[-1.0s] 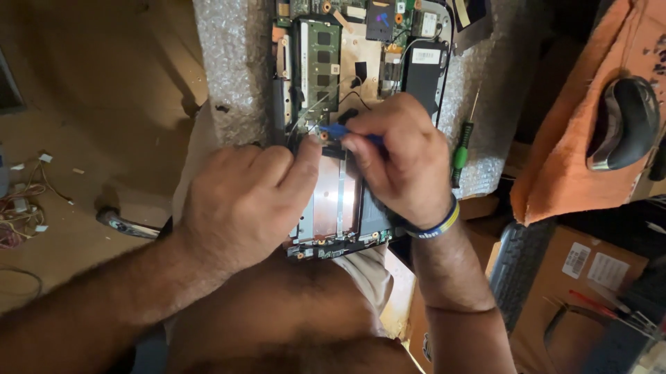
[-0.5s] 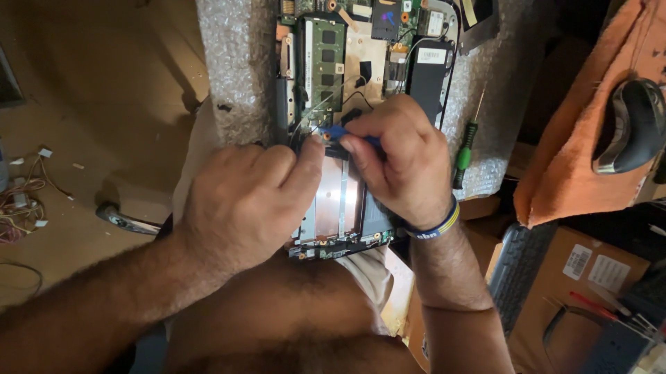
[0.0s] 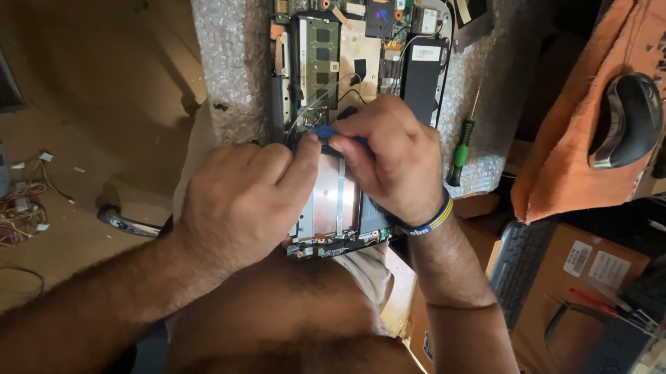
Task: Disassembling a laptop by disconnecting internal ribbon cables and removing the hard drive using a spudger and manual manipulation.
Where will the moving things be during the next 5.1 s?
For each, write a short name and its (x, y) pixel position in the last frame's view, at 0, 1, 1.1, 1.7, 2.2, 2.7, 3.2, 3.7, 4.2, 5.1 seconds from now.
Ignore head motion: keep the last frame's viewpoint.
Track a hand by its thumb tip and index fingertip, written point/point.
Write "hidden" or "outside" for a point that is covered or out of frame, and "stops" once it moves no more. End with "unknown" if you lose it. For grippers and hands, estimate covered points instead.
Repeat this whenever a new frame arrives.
blue plastic spudger: (337, 134) (337, 128) (334, 126) (323, 125) (330, 125) (358, 132) (420, 192) (437, 210) (453, 173) (420, 142)
left hand: (297, 153)/(311, 139) (300, 149)/(311, 137) (301, 149)/(311, 137) (297, 147)/(310, 139) (298, 148)/(309, 138) (297, 146)/(307, 141) (306, 161)/(310, 162) (327, 159)/(329, 158) (335, 186)/(331, 176) outside
right hand: (334, 141)/(345, 127) (338, 133)/(353, 124) (337, 132)/(352, 124) (331, 135)/(343, 123) (342, 134)/(351, 127) (374, 157)/(376, 141) (424, 212)/(430, 198) (447, 233)/(452, 221) (478, 205)/(483, 191) (439, 169)/(455, 162)

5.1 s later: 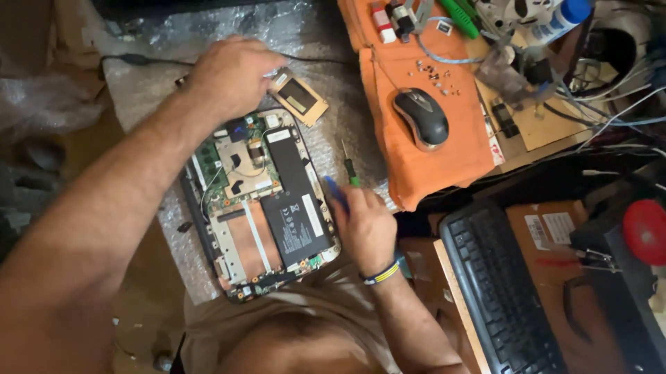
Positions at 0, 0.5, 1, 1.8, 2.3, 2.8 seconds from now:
metal hard drive caddy: (298, 97) (304, 103) (321, 76) (398, 2) (443, 25) (438, 25)
left hand: (272, 91)/(285, 70) (280, 105)/(313, 89) (300, 97)/(333, 63) (374, 22)/outside (422, 43)/(436, 25) outside
right hand: (334, 200)/(343, 191) (334, 200)/(339, 193) (346, 222)/(352, 211) (379, 275)/(377, 256) (385, 282)/(387, 262) (387, 278)/(390, 261)

